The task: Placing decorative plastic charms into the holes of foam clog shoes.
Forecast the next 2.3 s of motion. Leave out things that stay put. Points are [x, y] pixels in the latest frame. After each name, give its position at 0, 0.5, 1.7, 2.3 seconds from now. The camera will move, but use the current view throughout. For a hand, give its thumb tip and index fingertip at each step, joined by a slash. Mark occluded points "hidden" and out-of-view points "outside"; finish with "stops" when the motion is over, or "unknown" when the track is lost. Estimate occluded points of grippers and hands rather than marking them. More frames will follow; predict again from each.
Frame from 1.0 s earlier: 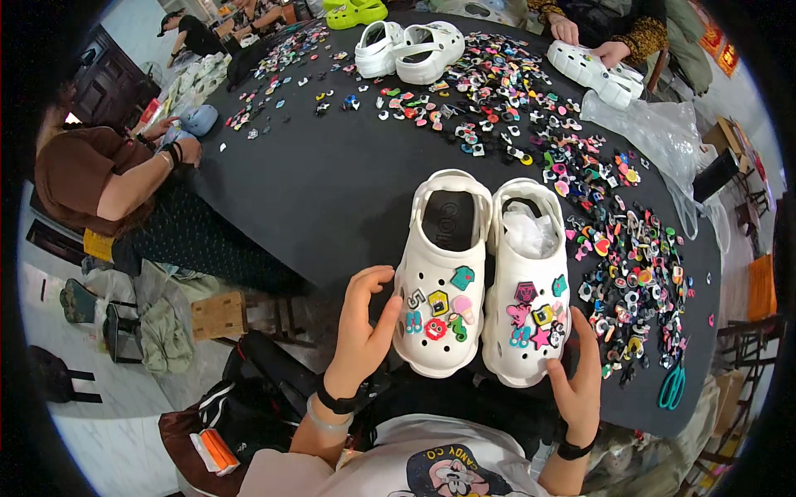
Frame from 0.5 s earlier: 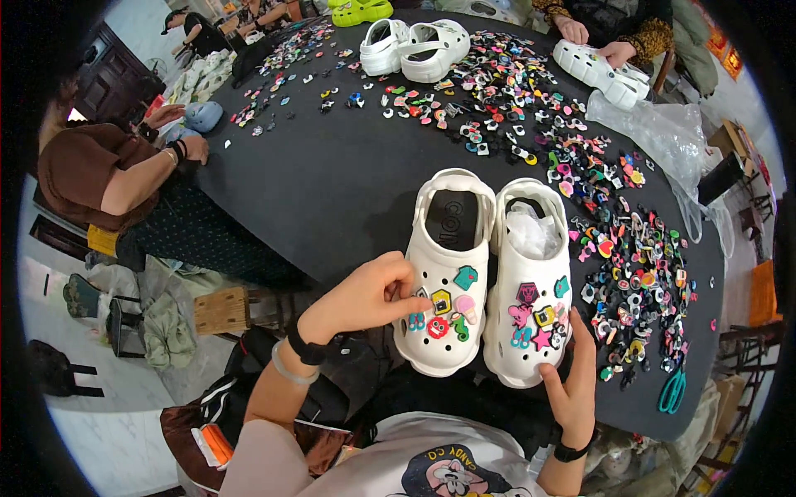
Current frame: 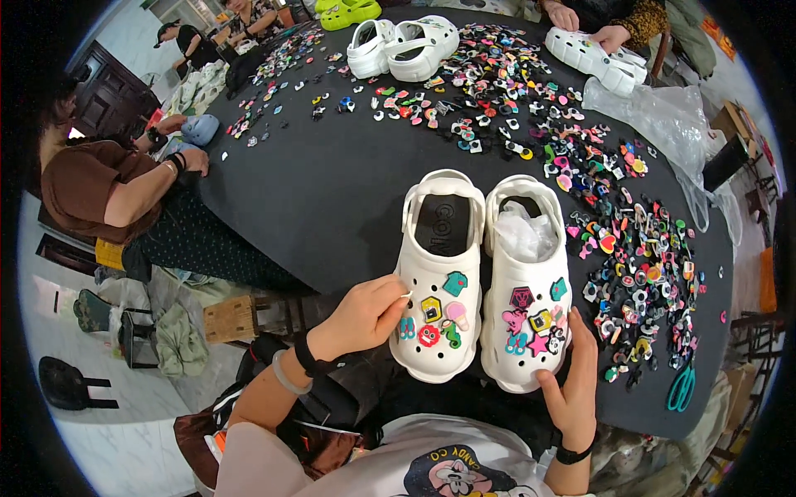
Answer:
left hand: [402, 299]/[404, 295] [440, 371]/[436, 359] [430, 324]/[406, 301] [419, 321]/[415, 313]
right hand: [536, 371]/[577, 317] [534, 405]/[562, 369] [564, 364]/[583, 336] [454, 406]/[458, 371]

